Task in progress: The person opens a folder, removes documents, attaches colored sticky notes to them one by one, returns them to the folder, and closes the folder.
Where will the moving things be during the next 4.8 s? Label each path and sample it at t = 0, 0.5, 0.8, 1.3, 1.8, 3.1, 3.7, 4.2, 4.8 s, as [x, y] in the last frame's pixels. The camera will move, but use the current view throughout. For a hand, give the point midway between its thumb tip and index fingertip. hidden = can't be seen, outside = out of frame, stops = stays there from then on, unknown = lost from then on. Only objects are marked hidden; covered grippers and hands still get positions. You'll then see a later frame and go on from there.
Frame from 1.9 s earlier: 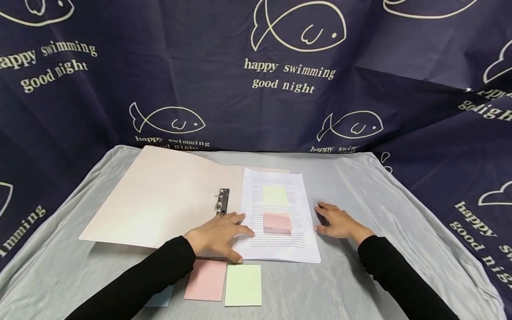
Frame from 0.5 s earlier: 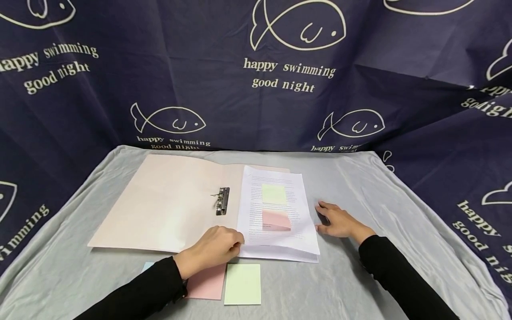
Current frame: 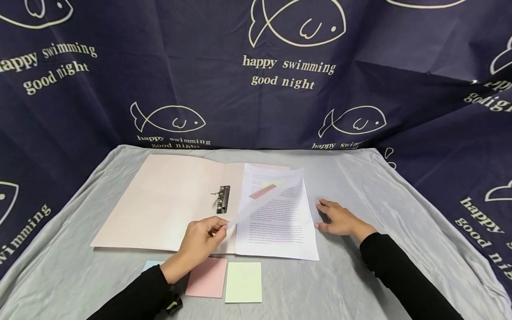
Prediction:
stapled white printed document: [275, 210] [269, 207] [264, 203] [259, 202] [257, 202] [251, 208] stops
blue sticky note pad: [151, 266] [151, 266] [151, 266] [151, 266] [151, 266] [151, 266] [151, 266] [151, 266] [149, 287]
left hand: [222, 229] [206, 221] [196, 219] [180, 214] [169, 212] [153, 215] [162, 269] [154, 291] [154, 289]

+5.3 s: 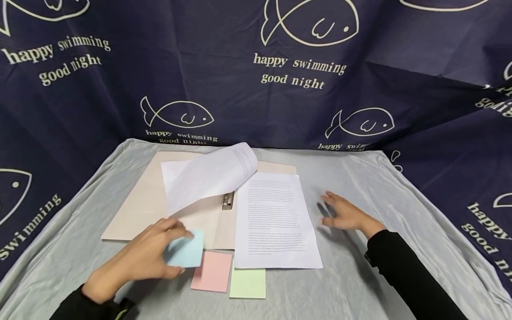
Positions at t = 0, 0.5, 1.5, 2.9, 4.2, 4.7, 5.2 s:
blue sticky note pad: [185, 249] [244, 215] [270, 213] [270, 215] [263, 218] [260, 224] [257, 227]
left hand: [184, 257] [241, 222] [269, 219] [258, 213] [253, 209] [251, 213] [248, 215]
right hand: [319, 210] [296, 197] [275, 210] [267, 214] [277, 208] stops

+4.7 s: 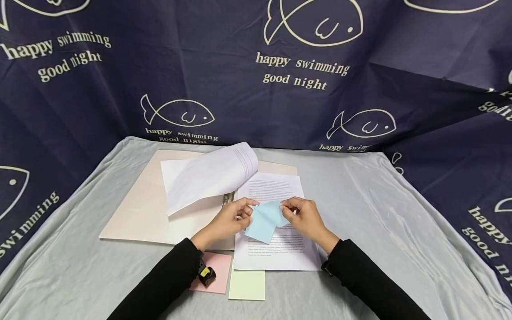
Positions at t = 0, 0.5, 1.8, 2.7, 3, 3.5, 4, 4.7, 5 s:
blue sticky note pad: [261, 225] [257, 228] [250, 230] [243, 231] [230, 237] [193, 264] [168, 270] [165, 273] [173, 285]
single blue sticky note: [275, 212] [276, 212] [276, 210] [284, 205] [282, 203] [278, 198] [276, 196] [272, 198] [273, 199]
left hand: [252, 214] [249, 215] [240, 218] [230, 219] [220, 226] [182, 252] [157, 261] [155, 263] [173, 255]
right hand: [279, 210] [280, 207] [284, 207] [292, 204] [290, 201] [286, 196] [283, 193] [278, 202] [277, 206]

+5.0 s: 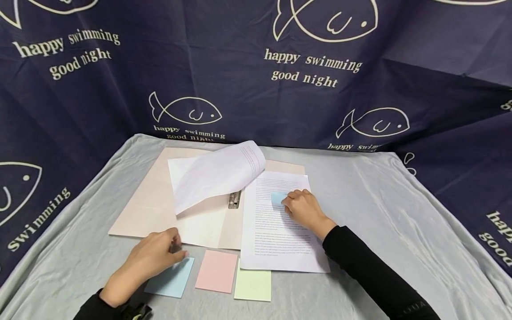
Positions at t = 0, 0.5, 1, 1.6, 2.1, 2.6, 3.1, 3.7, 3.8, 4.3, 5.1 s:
left hand: [179, 253] [230, 244] [247, 251] [245, 255] stops
right hand: [285, 206] [281, 217] [278, 220] [272, 213] [273, 213] [283, 212] [280, 210] [272, 215] [273, 214] [285, 214] [286, 214]

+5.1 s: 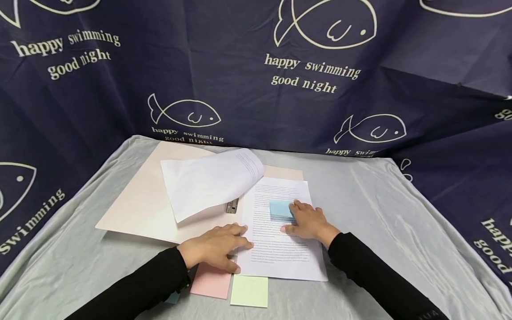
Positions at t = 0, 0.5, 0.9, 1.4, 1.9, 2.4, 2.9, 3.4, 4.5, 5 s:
green sticky note pad: [250, 290] [250, 290] [250, 290] [249, 295] [249, 295] [261, 249] [264, 240] [264, 239] [267, 233] [267, 232]
left hand: [242, 261] [242, 253] [241, 250] [241, 250] [241, 250] [246, 244] [253, 238] [253, 239] [255, 231] [256, 228]
right hand: [284, 218] [261, 256] [253, 297] [257, 312] [253, 308] [266, 261] [268, 250] [261, 250] [267, 244] [272, 250]

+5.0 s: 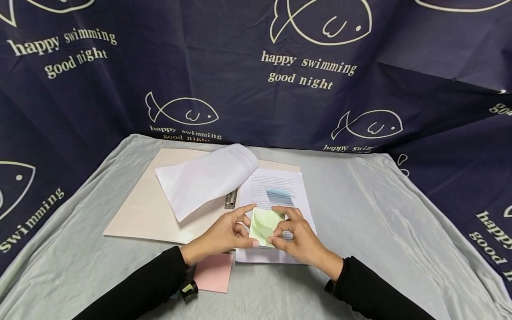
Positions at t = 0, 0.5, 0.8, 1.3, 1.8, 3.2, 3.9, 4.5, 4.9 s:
green sticky note pad: [265, 228] [264, 228] [263, 231] [260, 233] [259, 233] [258, 235] [255, 238] [253, 239] [257, 253]
single green sticky note: hidden hidden [271, 223] [272, 226] [274, 227] [286, 223] [290, 221] [293, 220] [289, 217]
left hand: [254, 224] [252, 221] [252, 222] [250, 223] [249, 224] [246, 227] [242, 229] [240, 231] [246, 246]
right hand: [270, 245] [272, 243] [272, 238] [273, 239] [280, 237] [298, 230] [302, 227] [303, 224] [300, 223]

